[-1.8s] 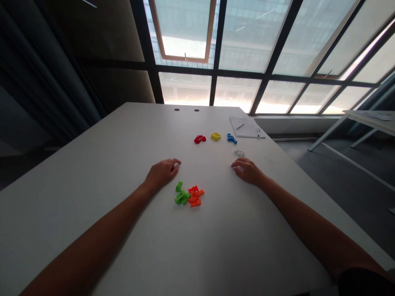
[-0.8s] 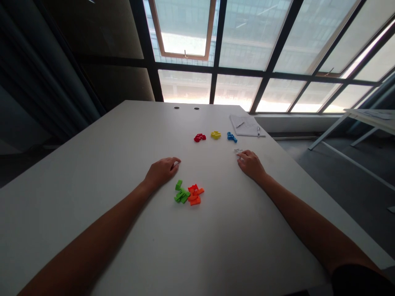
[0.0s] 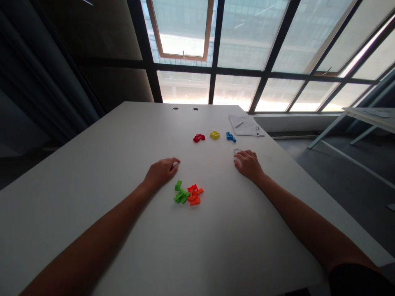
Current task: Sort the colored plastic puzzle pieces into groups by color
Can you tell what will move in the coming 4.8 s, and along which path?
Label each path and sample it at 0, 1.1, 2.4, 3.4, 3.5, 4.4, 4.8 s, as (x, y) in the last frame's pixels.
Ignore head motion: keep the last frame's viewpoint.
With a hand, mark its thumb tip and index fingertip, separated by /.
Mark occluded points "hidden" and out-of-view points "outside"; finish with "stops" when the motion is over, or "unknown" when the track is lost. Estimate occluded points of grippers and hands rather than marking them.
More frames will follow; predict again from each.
orange puzzle piece: (199, 192) (199, 192) (215, 149) stops
orange puzzle piece: (193, 188) (193, 188) (193, 188) (199, 180) (206, 175) (226, 164) (224, 151)
right hand: (235, 160)/(234, 157) (217, 185)/(210, 183) (218, 152)/(215, 149) (202, 182)/(198, 183) (209, 171)/(204, 174) (228, 170)/(227, 167) (221, 159)/(224, 155)

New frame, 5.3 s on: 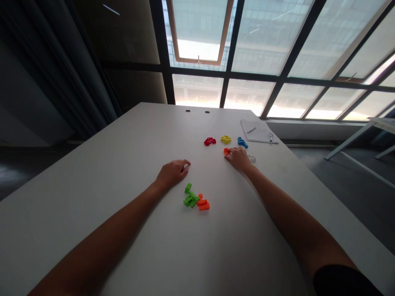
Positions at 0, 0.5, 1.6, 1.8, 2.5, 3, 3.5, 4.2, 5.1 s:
orange puzzle piece: (201, 201) (201, 201) (214, 186) (223, 177) (234, 165) (233, 158) stops
orange puzzle piece: (204, 206) (204, 206) (204, 206) (204, 206) (204, 206) (204, 206) (204, 206) (205, 205) (227, 174)
right hand: (226, 156)/(228, 152) (228, 156)/(230, 154) (218, 191)/(215, 191) (225, 180)/(219, 177) (238, 167)/(235, 166) (237, 160)/(234, 159) (236, 162)/(234, 158) (206, 211)/(203, 208) (227, 177)/(226, 173)

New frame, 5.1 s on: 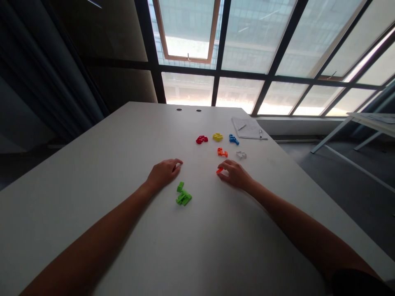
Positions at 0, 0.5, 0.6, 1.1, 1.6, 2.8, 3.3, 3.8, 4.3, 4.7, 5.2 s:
orange puzzle piece: (220, 171) (225, 164) (225, 165) (222, 166) (223, 161) (221, 155) stops
green puzzle piece: (186, 200) (186, 200) (186, 200) (186, 200) (186, 200) (186, 200) (194, 193) (206, 173) (205, 161) (203, 155) (201, 153)
green puzzle piece: (180, 187) (180, 187) (180, 187) (180, 187) (180, 187) (180, 187) (180, 187) (180, 187) (180, 187) (180, 187) (188, 180)
right hand: (219, 173)/(218, 170) (227, 165)/(225, 163) (224, 165)/(226, 167) (224, 169)/(220, 166) (224, 163)/(223, 165) (219, 168)/(216, 165) (198, 199)/(193, 198) (212, 175)/(205, 170) (207, 169)/(204, 166) (206, 160)/(200, 155) (190, 179)/(186, 179)

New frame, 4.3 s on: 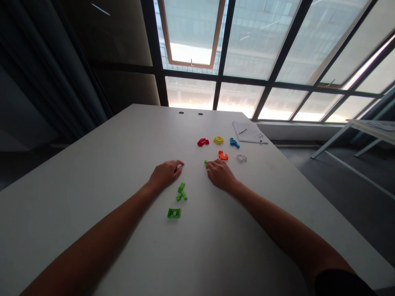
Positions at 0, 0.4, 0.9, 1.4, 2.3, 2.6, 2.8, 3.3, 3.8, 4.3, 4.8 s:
green puzzle piece: (206, 164) (204, 157) stops
green puzzle piece: (181, 187) (181, 187) (189, 182) (208, 159) (205, 154) stops
green puzzle piece: (182, 196) (182, 196) (182, 196) (182, 196) (182, 196) (182, 196) (182, 196) (180, 199) (210, 168) (210, 166) (209, 158)
right hand: (208, 172)/(206, 168) (207, 163)/(201, 158) (191, 181)/(187, 181) (209, 162)/(210, 160) (202, 158)/(206, 156) (204, 157)/(206, 156) (205, 160)/(206, 155) (184, 207)/(178, 200) (209, 171)/(209, 167) (210, 169)/(210, 165) (210, 162)/(210, 162)

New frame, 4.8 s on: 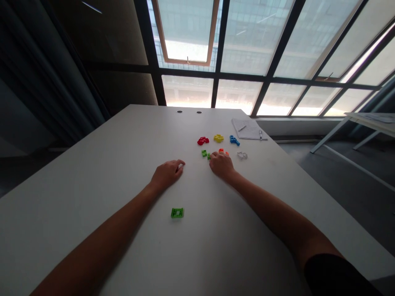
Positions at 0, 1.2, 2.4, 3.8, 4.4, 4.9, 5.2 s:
green puzzle piece: (177, 213) (182, 203) (206, 171) (202, 156) stops
left hand: (182, 167)/(184, 165) (181, 167)/(184, 165) (182, 168)/(184, 166) (182, 168)/(185, 166) (182, 167)/(184, 166) (200, 157)/(197, 151) (198, 157)/(199, 151)
right hand: (211, 160)/(211, 160) (187, 208)/(183, 205) (207, 170)/(206, 169) (202, 168)/(198, 165) (213, 188)/(208, 185) stops

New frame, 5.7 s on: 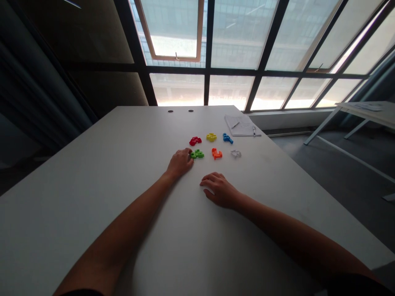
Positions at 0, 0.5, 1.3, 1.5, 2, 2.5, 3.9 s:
left hand: (191, 159)/(192, 153) (190, 161)/(190, 158) (181, 172)/(177, 175) (175, 172)/(171, 178) stops
right hand: (205, 190)/(200, 187) (205, 190)/(199, 187) (204, 190)/(199, 187) (204, 190)/(199, 187) (205, 190)/(200, 187) (204, 190)/(199, 187) (236, 148)/(238, 141)

